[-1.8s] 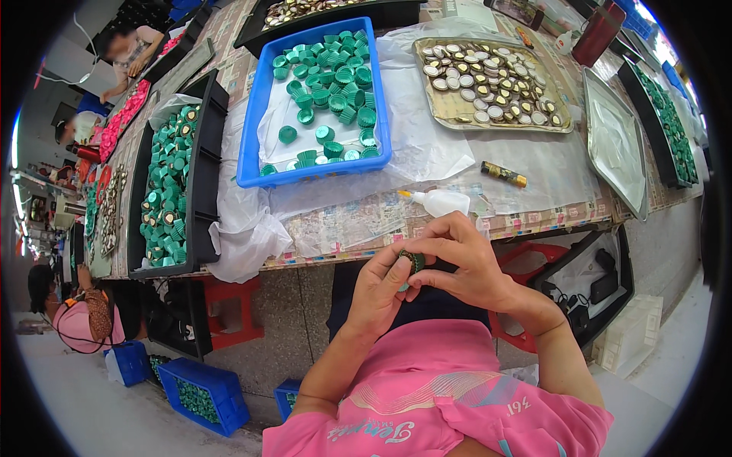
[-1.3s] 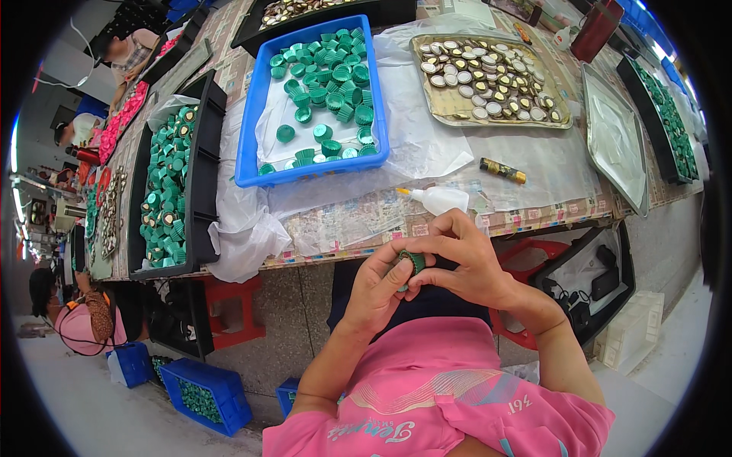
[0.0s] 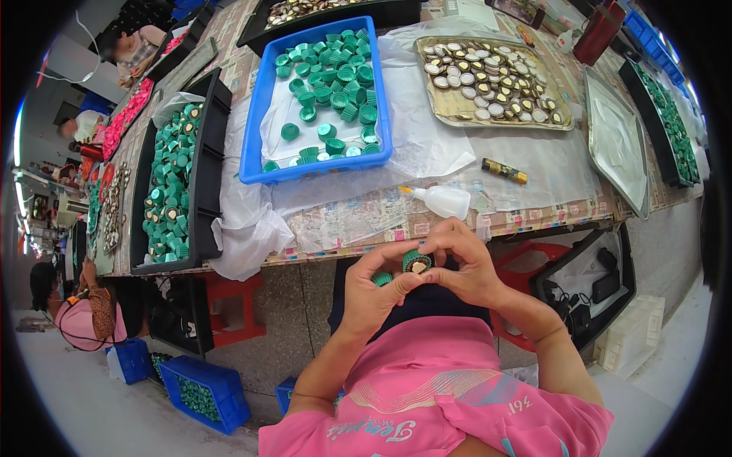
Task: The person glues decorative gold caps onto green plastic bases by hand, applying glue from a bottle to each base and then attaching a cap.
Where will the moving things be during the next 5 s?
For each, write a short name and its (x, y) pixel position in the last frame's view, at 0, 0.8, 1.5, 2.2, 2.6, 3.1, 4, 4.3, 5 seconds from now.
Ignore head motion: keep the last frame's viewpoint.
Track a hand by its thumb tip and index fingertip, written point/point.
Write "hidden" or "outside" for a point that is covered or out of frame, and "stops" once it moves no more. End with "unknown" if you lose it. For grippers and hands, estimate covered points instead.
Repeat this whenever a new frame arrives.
green base with gold cap: (417, 264) (190, 213) hidden hidden hidden hidden hidden hidden hidden
green fluted plastic base: (382, 279) (350, 263) (319, 247) (397, 244) (401, 248) (408, 247) (396, 244) (384, 238) (419, 236)
white glue bottle with yellow nozzle: (443, 201) (443, 201) (437, 200) (467, 244) (465, 254) (462, 255) (468, 246) (447, 216) (443, 199)
left hand: (422, 277)/(414, 245) (189, 217)/(180, 205) (303, 242)/(323, 223) (372, 238)/(401, 222) (377, 240)/(406, 225) (382, 239)/(418, 227) (390, 253)/(394, 227) (386, 255)/(376, 220) (412, 258)/(403, 214)
right hand: (421, 281)/(422, 252) (408, 272)/(406, 256) (438, 209)/(443, 182) (460, 258)/(476, 226) (458, 267)/(471, 232) (460, 261)/(472, 229) (460, 254)/(478, 223) (447, 223)/(456, 196) (506, 95)/(503, 85)

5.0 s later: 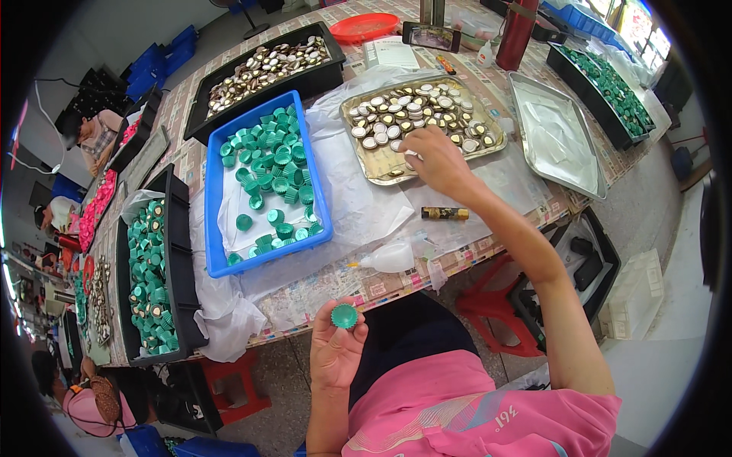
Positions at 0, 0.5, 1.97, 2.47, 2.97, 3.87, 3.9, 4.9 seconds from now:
gold and brown decorative cap: hidden (386, 156) (346, 327) (342, 330) hidden hidden hidden hidden
handful of green plastic bases: hidden hidden hidden hidden hidden (272, 196) (271, 199) (214, 198)
left hand: (342, 335)/(329, 301) (330, 333)/(325, 300) (338, 333)/(341, 307) (340, 330)/(348, 314) (148, 323)/(135, 317) (288, 207)/(279, 175) (285, 208)/(278, 178) (195, 188)/(207, 188)
right hand: (408, 158)/(404, 150) (396, 154)/(385, 146) (356, 339)/(345, 317) (353, 342)/(340, 319) (358, 343)/(349, 327) (404, 331)/(400, 319) (406, 330)/(401, 318) (375, 341)/(372, 330)

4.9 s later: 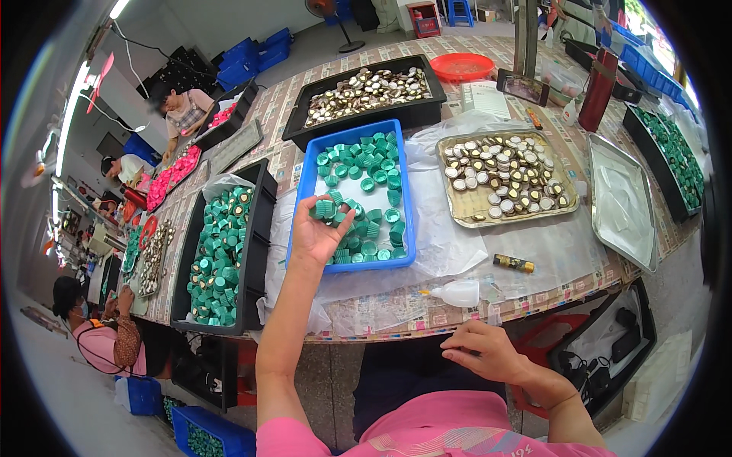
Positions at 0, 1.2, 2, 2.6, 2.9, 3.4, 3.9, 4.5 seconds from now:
white glue bottle with yellow nozzle: (457, 292) (457, 292) (457, 292) (461, 300) (486, 322) (475, 334) (471, 335) (478, 328)
handful of green plastic bases: (333, 210) (398, 310) (397, 347) (395, 348) (405, 345) (410, 341) (410, 341) (396, 338)
left hand: (317, 197)/(327, 200) (394, 333)/(391, 287) (391, 337)/(412, 317) (385, 335)/(406, 315) (399, 336)/(414, 318) (420, 347)/(417, 322) (425, 346)/(415, 324) (414, 341)/(399, 324)
right hand: (448, 356)/(448, 347) (420, 310)/(423, 296) (419, 345)/(412, 335) (444, 317)/(452, 298) (456, 338)/(468, 317) (449, 352)/(462, 329) (449, 348)/(462, 328) (452, 344)/(471, 323)

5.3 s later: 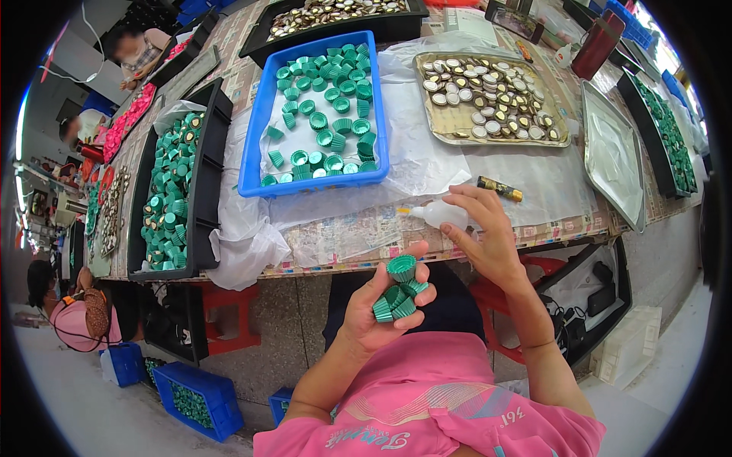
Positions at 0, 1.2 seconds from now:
white glue bottle with yellow nozzle: (441, 214) (478, 197)
handful of green plastic bases: (399, 290) (430, 272)
left hand: (380, 264)/(422, 245) (415, 250)/(431, 226)
right hand: (449, 226)/(453, 201) (502, 108)/(498, 104)

